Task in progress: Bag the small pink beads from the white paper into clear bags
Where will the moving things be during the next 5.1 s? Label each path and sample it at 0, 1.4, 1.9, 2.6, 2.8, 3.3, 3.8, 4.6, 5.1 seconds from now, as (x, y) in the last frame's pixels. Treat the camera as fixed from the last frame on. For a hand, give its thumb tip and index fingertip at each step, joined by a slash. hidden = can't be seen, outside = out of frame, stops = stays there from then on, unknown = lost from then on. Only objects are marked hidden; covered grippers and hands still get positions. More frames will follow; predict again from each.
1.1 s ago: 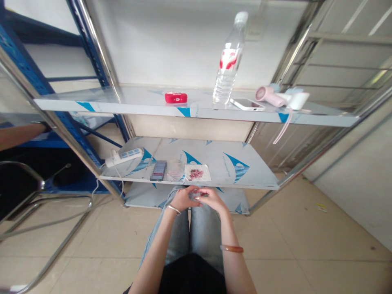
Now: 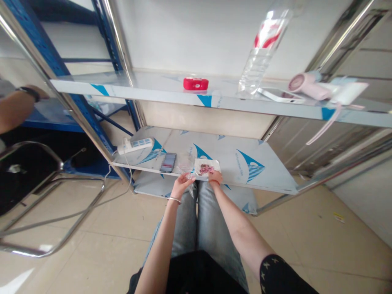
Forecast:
small clear plastic bag: (191, 177) (191, 177) (192, 177) (196, 170) (195, 169) (194, 171) (194, 173) (199, 171) (204, 169)
left hand: (195, 179)/(192, 175) (196, 180)/(192, 172) (197, 180)/(194, 173) (200, 173)/(199, 167) (200, 172)/(199, 166) (199, 174)/(197, 167) (199, 176)/(197, 170) (204, 175)/(202, 169) (208, 172)/(206, 167)
right hand: (209, 172)/(209, 173) (212, 174)/(213, 175) (213, 172)/(213, 172) (200, 161)/(200, 161) (198, 163)/(197, 163) unknown

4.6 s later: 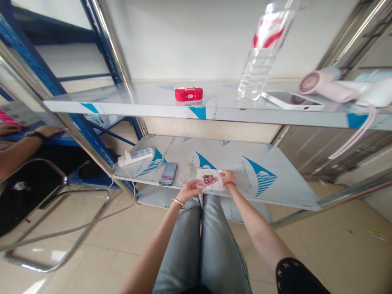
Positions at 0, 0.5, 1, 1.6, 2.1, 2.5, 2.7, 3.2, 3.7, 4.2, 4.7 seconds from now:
small clear plastic bag: (200, 186) (206, 183) (198, 181) (198, 182) (199, 183) (198, 186) (198, 186) (198, 182) (198, 184) (202, 194) (207, 195)
left hand: (204, 192)/(203, 183) (210, 186)/(208, 180) (201, 183)/(199, 176) (202, 184)/(199, 178) (202, 184)/(198, 178) (200, 185)/(197, 178) (200, 185)/(197, 179) (203, 184)/(199, 177) (199, 176)/(197, 176) (201, 179)/(206, 184) (205, 185)/(204, 186)
right hand: (220, 174)/(219, 175) (210, 175)/(210, 176) (210, 184)/(212, 184) (210, 175)/(212, 177) (205, 178)/(205, 179) (203, 189)/(203, 188) (203, 187)/(203, 188) (201, 176)/(202, 178) (201, 182)/(202, 175) (205, 183)/(204, 185) (210, 184)/(207, 181)

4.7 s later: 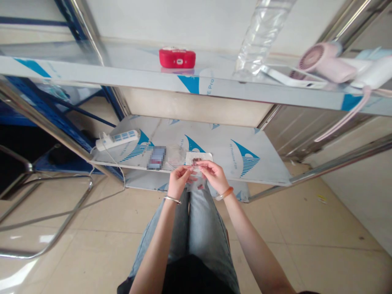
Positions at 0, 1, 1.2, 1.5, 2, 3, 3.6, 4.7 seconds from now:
small clear plastic bag: (196, 178) (200, 184) (200, 184) (201, 185) (202, 186) (188, 176) (188, 177) (192, 175)
left hand: (195, 168)/(194, 169) (193, 171)/(190, 172) (194, 171)/(191, 172) (195, 172)/(193, 172) (201, 175)/(201, 176) (189, 170)/(187, 172) (192, 170)/(191, 172) (194, 168)/(193, 169)
right hand: (200, 167)/(197, 164) (209, 176)/(209, 174) (209, 177)/(210, 174) (210, 177)/(211, 175) (210, 178)/(208, 175) (202, 167)/(202, 168) (195, 161)/(194, 162) (196, 166)/(194, 166)

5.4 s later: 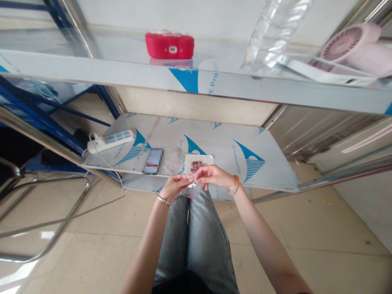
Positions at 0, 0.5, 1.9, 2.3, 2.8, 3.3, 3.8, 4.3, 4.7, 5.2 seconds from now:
small clear plastic bag: (190, 189) (192, 182) (192, 180) (193, 179) (194, 179) (198, 175) (200, 175) stops
left hand: (193, 180)/(192, 180) (196, 182)/(189, 175) (191, 172)/(192, 173) (192, 172)/(188, 173) (192, 171)/(188, 173) (197, 169)/(196, 171) (199, 168)/(199, 170) (196, 168)/(195, 169) (200, 169)/(200, 171) (199, 168)/(199, 169)
right hand: (198, 181)/(195, 181) (199, 175)/(198, 175) (197, 175)/(197, 176) (199, 173)/(198, 174) (202, 171)/(201, 172) (203, 171)/(201, 171) (204, 170)/(202, 170) (204, 171)/(203, 170) (206, 169)/(204, 170) (208, 169)/(206, 169)

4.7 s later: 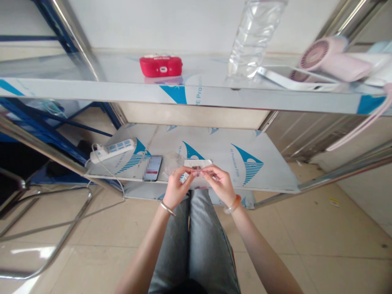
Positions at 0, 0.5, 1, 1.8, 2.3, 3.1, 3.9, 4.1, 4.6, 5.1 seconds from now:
small clear plastic bag: (198, 179) (198, 178) (197, 178) (198, 178) (201, 186) (219, 182) (224, 174) (224, 169) (221, 158) (220, 157)
left hand: (196, 173)/(197, 175) (195, 172)/(195, 173) (197, 172)/(197, 173) (197, 174)/(200, 174) (201, 177)/(203, 178) (216, 176)/(217, 178) (217, 191)/(222, 181) (215, 193)/(218, 181) (212, 193)/(217, 184) (191, 178)/(195, 173)
right hand: (202, 173)/(201, 174) (203, 172)/(202, 172) (200, 175)/(200, 174) (199, 176)/(199, 176) (202, 179)/(207, 187) (220, 177)/(230, 183) (224, 187)/(221, 181) (222, 179)/(220, 174) (222, 167)/(217, 162) (205, 182)/(203, 173)

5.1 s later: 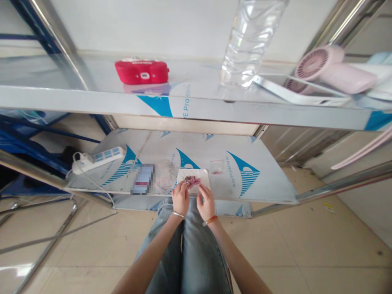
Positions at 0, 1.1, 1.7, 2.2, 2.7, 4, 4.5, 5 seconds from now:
small clear plastic bag: hidden (175, 193) (179, 193) (182, 201) (187, 201) (188, 206) (191, 208) (189, 203)
left hand: (185, 190)/(189, 184) (175, 194)/(175, 195) (176, 199)/(164, 189) (185, 204)/(187, 197) (188, 206)/(190, 201) (196, 206)/(190, 213) (198, 205)/(192, 214) (192, 197)/(190, 209)
right hand: (200, 194)/(197, 185) (184, 201)/(182, 198) (182, 199)/(184, 201) (185, 197)/(185, 201) (189, 200)/(190, 203) (188, 196)/(192, 204) (190, 198)/(192, 205) (189, 196)/(189, 204)

